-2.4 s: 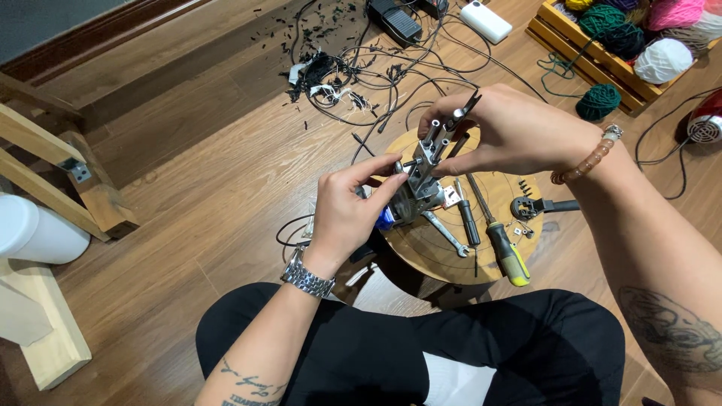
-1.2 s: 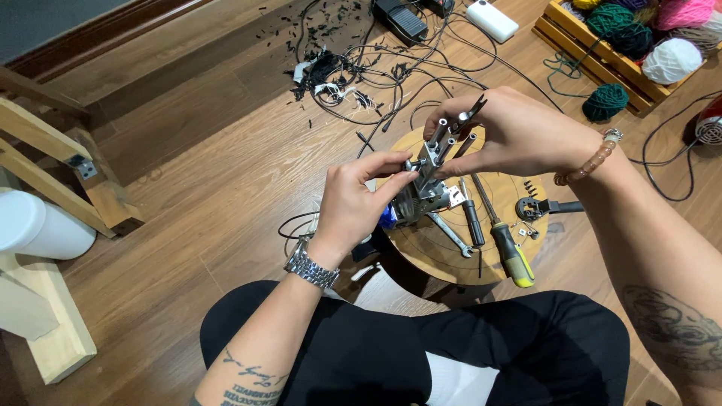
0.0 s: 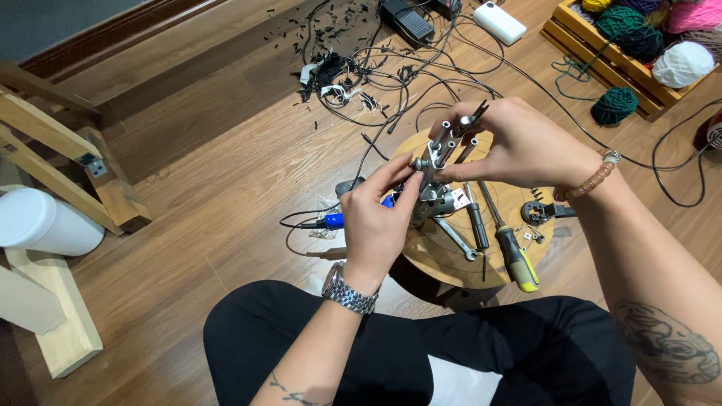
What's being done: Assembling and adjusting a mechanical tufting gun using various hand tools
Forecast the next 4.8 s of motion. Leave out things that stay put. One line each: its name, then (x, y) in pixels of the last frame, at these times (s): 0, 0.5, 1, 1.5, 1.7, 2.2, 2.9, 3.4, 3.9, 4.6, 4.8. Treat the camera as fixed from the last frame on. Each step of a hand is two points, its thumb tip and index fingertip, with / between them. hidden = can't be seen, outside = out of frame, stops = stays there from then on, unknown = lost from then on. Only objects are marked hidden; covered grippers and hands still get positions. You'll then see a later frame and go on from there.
metal tufting gun with blue handle: (424, 192) (424, 194) (426, 194) (430, 198) (433, 196) (432, 196) (434, 193) (433, 195) (436, 194) stops
metal block with long black needle: (459, 198) (459, 198) (459, 198) (459, 198) (459, 198) (458, 198) (504, 116) (486, 119) stops
left hand: (418, 179)/(411, 155) (420, 177)/(416, 142) (452, 180)/(435, 129) (442, 176)/(441, 135) (441, 174)/(442, 133) (441, 177)/(442, 136) (454, 169)/(448, 120) (462, 158)/(468, 112) (469, 154)/(476, 109) (471, 130)/(485, 99) (470, 129)/(481, 98)
right hand: (438, 177)/(436, 144) (440, 183)/(427, 129) (503, 183)/(491, 145) (504, 206)/(501, 190) (487, 215)/(483, 207) (449, 209)/(466, 203) (504, 141)/(500, 109) (487, 148)/(487, 105) (482, 151)/(483, 104) (475, 157)/(491, 116) (475, 155)/(485, 111)

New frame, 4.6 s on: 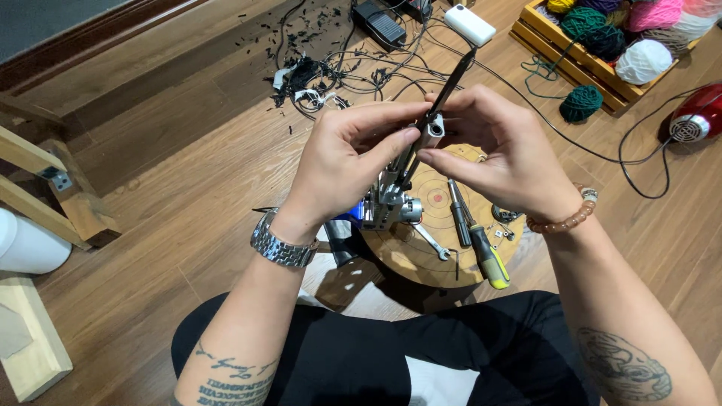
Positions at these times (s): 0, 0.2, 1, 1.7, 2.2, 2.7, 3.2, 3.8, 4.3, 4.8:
metal tufting gun with blue handle: (389, 197) (386, 197) (383, 197) (373, 192) (373, 204) (375, 213) (363, 201) (368, 199) stops
metal block with long black needle: (432, 125) (428, 123) (417, 115) (377, 109) (378, 118) (376, 124) (380, 114) (386, 111) stops
left hand: (415, 136)/(426, 105) (414, 134)/(423, 105) (426, 140)/(423, 111) (410, 153)/(390, 101) (417, 154)/(390, 109) (419, 159)/(386, 109) (391, 136)/(401, 102) (384, 145)/(397, 104) stops
right hand: (423, 162)/(436, 121) (424, 160)/(430, 116) (422, 159)/(428, 118) (420, 144)/(400, 95) (419, 141)/(400, 93) (414, 136)/(392, 105) (419, 139)/(414, 106) (419, 148)/(423, 104) (417, 147)/(419, 101) (415, 145)/(416, 102)

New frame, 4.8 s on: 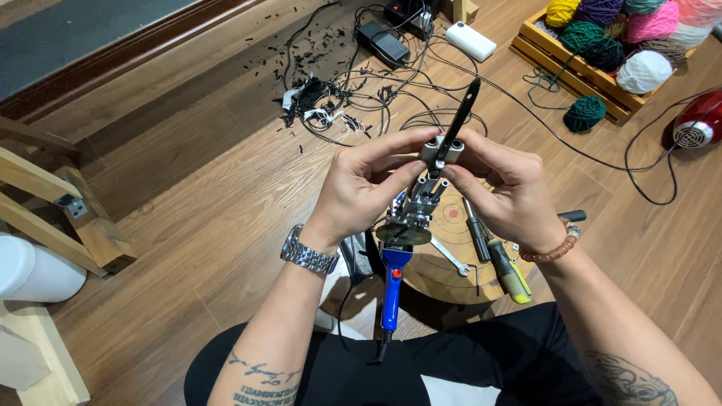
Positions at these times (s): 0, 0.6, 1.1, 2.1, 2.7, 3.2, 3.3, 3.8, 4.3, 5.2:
silver open-end wrench: (448, 255) (448, 255) (437, 245) (443, 236) (534, 134) (515, 147) (525, 145) (528, 134) (534, 110) (509, 142)
left hand: (421, 169)/(432, 132) (421, 169)/(433, 129) (429, 162)/(434, 134) (426, 164)/(434, 138) (426, 170)/(430, 141) (426, 171)/(429, 141) (427, 170)/(430, 142) (425, 170)/(432, 143) (426, 171)/(430, 146) (425, 172)/(428, 149)
right hand: (447, 172)/(446, 130) (479, 171)/(473, 136) (440, 262)/(450, 250) (445, 251)/(450, 245) (558, 182)/(533, 161) (551, 182)/(526, 168) (550, 176)/(532, 165) (556, 163)/(529, 151) (551, 145)/(527, 138) (525, 170)/(509, 166)

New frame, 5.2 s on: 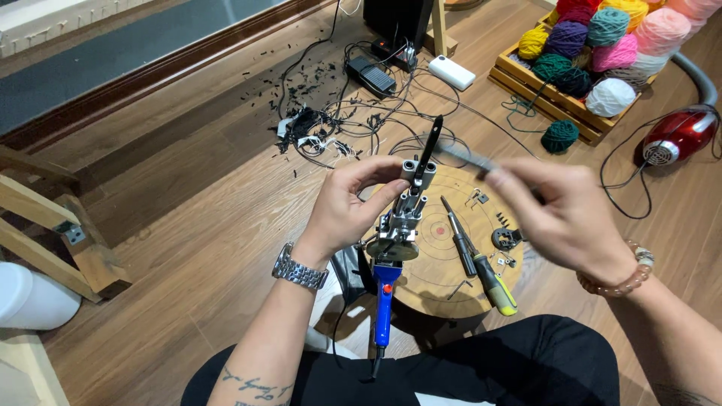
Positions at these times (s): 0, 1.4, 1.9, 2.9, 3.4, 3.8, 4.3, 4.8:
silver open-end wrench: (472, 158) (465, 183) (474, 170) (496, 141) (494, 141) (465, 178) (464, 180) (473, 166)
left hand: (405, 186)/(407, 166) (405, 192)/(410, 170) (402, 193)/(407, 170) (401, 195)/(406, 175) (402, 195)/(406, 174) (402, 196)/(405, 179) stops
right hand: (490, 182)/(478, 180) (489, 209)/(480, 228) (491, 195)/(476, 214) (507, 188)/(484, 191) (506, 182)/(480, 185) (486, 201)/(474, 219) (482, 202)/(474, 230) (497, 188)/(498, 206)

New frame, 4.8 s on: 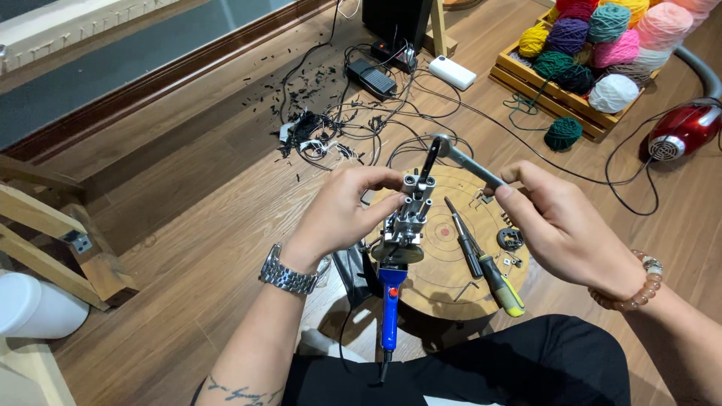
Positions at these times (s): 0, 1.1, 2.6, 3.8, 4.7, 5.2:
silver open-end wrench: (476, 168) (504, 132) (480, 161) (454, 150) (457, 149) (429, 234)
left hand: (405, 198)/(409, 186) (410, 191)/(414, 176) (409, 195)/(414, 179) (400, 200)/(388, 174) (399, 192)/(396, 179) (413, 172)/(431, 156)
right hand: (501, 190)/(503, 208) (529, 172)/(510, 165) (496, 195)/(485, 202) (478, 175)/(469, 191) (472, 168)/(464, 191) (435, 253)/(441, 243)

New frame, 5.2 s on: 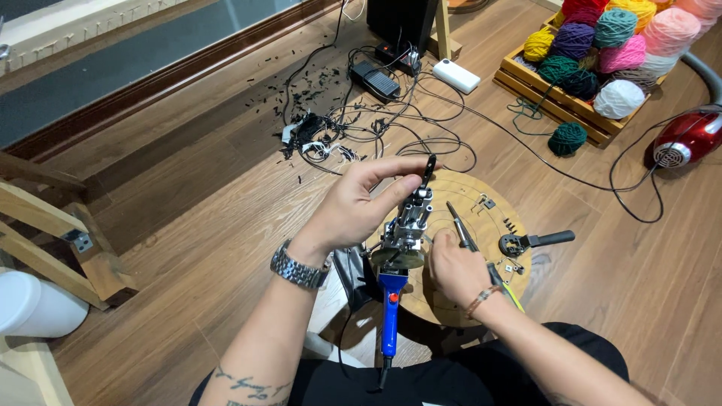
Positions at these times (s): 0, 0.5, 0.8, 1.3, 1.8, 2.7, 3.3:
silver open-end wrench: (429, 240) hidden hidden hidden hidden (436, 259) (436, 259)
left hand: (412, 179)/(431, 163) (427, 180)/(446, 169) (427, 181)/(444, 170) (418, 183)/(433, 167) (421, 182)/(436, 171) stops
right hand: (435, 259)/(441, 248) (426, 266)/(432, 259) (426, 267)/(433, 259) (424, 267)/(433, 259) (428, 255)/(439, 249) (512, 241)/(516, 237) (512, 246)/(515, 241)

